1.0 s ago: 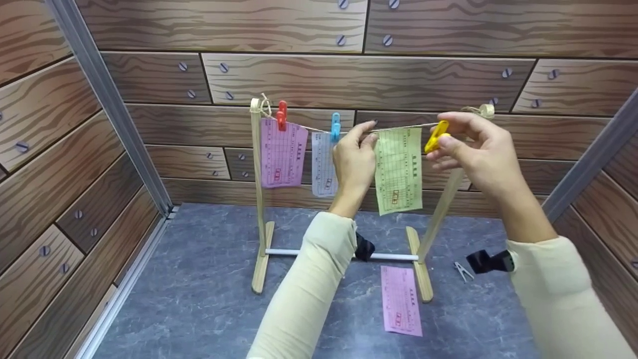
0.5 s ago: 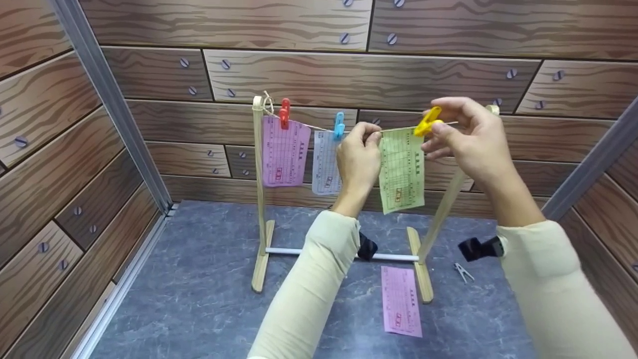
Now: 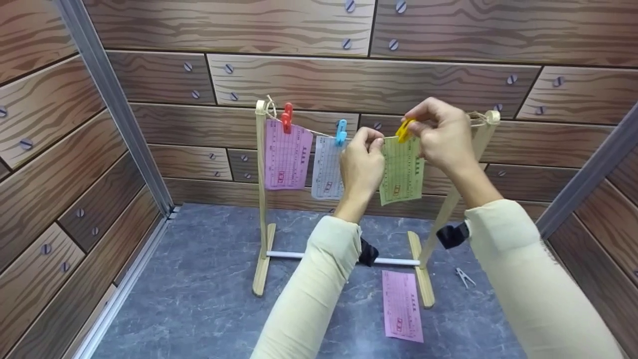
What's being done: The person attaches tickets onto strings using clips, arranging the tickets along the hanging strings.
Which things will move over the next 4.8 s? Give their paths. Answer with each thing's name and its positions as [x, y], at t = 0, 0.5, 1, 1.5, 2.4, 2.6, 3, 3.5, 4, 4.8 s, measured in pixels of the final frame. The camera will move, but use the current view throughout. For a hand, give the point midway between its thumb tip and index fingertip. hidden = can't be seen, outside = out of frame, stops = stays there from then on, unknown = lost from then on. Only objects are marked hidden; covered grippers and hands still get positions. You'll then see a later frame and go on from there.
pink paper ticket: [402, 305] [402, 305] [402, 305] [402, 305] [402, 305] [404, 307] [404, 310] [403, 306] [399, 303] [391, 285]
grey clothespin: [465, 277] [465, 277] [465, 277] [465, 277] [466, 275] [466, 276] [468, 276] [473, 277] [482, 264] [482, 239]
left hand: [389, 145] [389, 146] [385, 146] [396, 198] [392, 279] [392, 283] [393, 284] [394, 273] [392, 266] [389, 255]
right hand: [416, 129] [408, 131] [474, 127] [498, 202] [471, 283] [471, 284] [476, 285] [484, 279] [493, 257] [489, 238]

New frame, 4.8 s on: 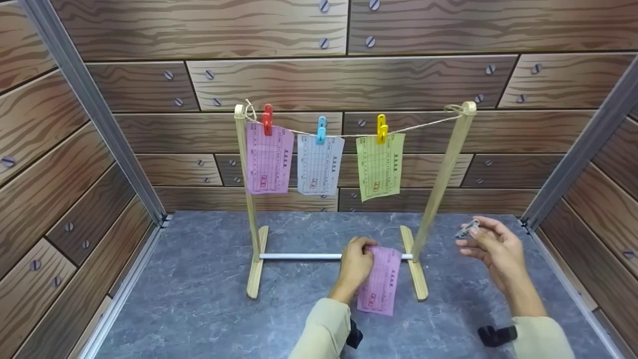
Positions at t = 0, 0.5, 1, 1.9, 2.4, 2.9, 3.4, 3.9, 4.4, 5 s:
pink paper ticket: [380, 280] [381, 262] [386, 265] [410, 248] [419, 228] [434, 195] [447, 168] [443, 161] stops
grey clothespin: [467, 229] [467, 212] [473, 196] [471, 184] [478, 169] [481, 143] [480, 114] [496, 101] [482, 96] [439, 114]
left hand: [380, 251] [384, 244] [393, 233] [404, 212] [411, 196] [423, 165] [425, 138] [421, 133] [423, 139] [424, 140]
right hand: [476, 228] [477, 210] [481, 195] [477, 184] [486, 165] [488, 140] [487, 112] [504, 98] [489, 95] [446, 113]

